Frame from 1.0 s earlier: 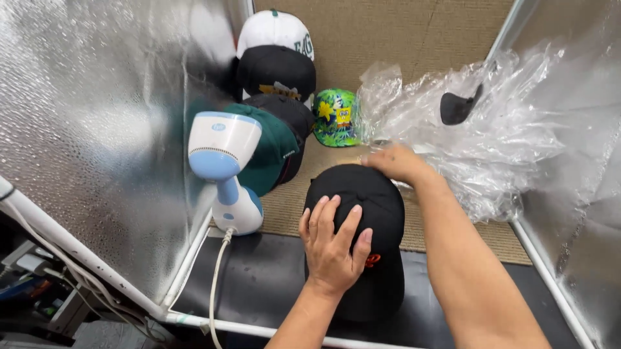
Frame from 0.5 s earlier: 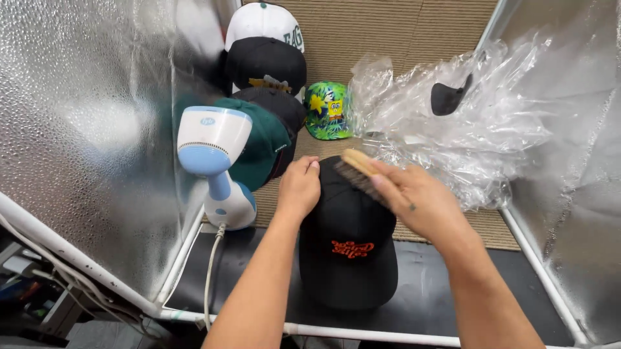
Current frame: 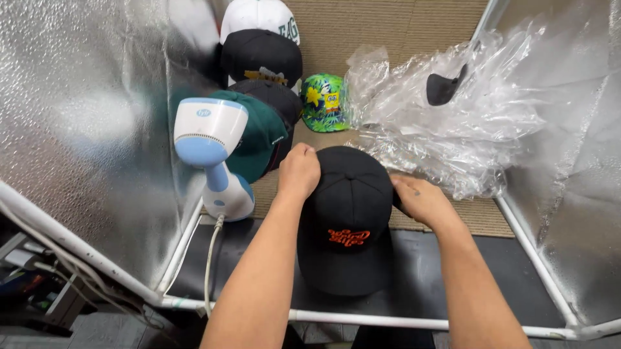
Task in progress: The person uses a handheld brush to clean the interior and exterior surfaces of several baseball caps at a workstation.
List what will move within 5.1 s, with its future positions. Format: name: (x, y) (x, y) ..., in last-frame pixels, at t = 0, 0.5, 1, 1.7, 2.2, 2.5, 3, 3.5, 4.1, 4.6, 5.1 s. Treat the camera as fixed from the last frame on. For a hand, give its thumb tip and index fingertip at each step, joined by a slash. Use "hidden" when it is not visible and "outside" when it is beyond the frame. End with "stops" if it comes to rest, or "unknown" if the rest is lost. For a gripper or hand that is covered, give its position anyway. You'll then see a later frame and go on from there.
wooden bristle brush: (396, 194) (392, 162) (381, 167) (362, 175) (401, 214) (402, 214) (412, 198) (356, 189) (389, 160) (369, 145) (350, 159)
right hand: (393, 179)/(388, 177) (403, 163)/(403, 160) (388, 186)/(383, 191) (368, 198)/(372, 172) (404, 216)/(411, 200) (407, 221)/(415, 203) (408, 222)/(424, 196) (364, 214)/(363, 208) (383, 185)/(385, 171) (375, 141)/(373, 137) (366, 174)/(363, 157)

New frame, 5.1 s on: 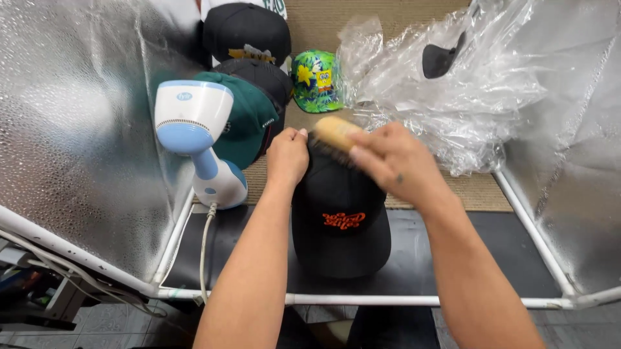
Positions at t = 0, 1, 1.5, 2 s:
wooden bristle brush: (340, 140) (367, 138) (397, 192) (383, 148)
right hand: (358, 154)/(354, 136) (380, 146)/(384, 136) (405, 195)/(409, 183) (386, 143)/(387, 145)

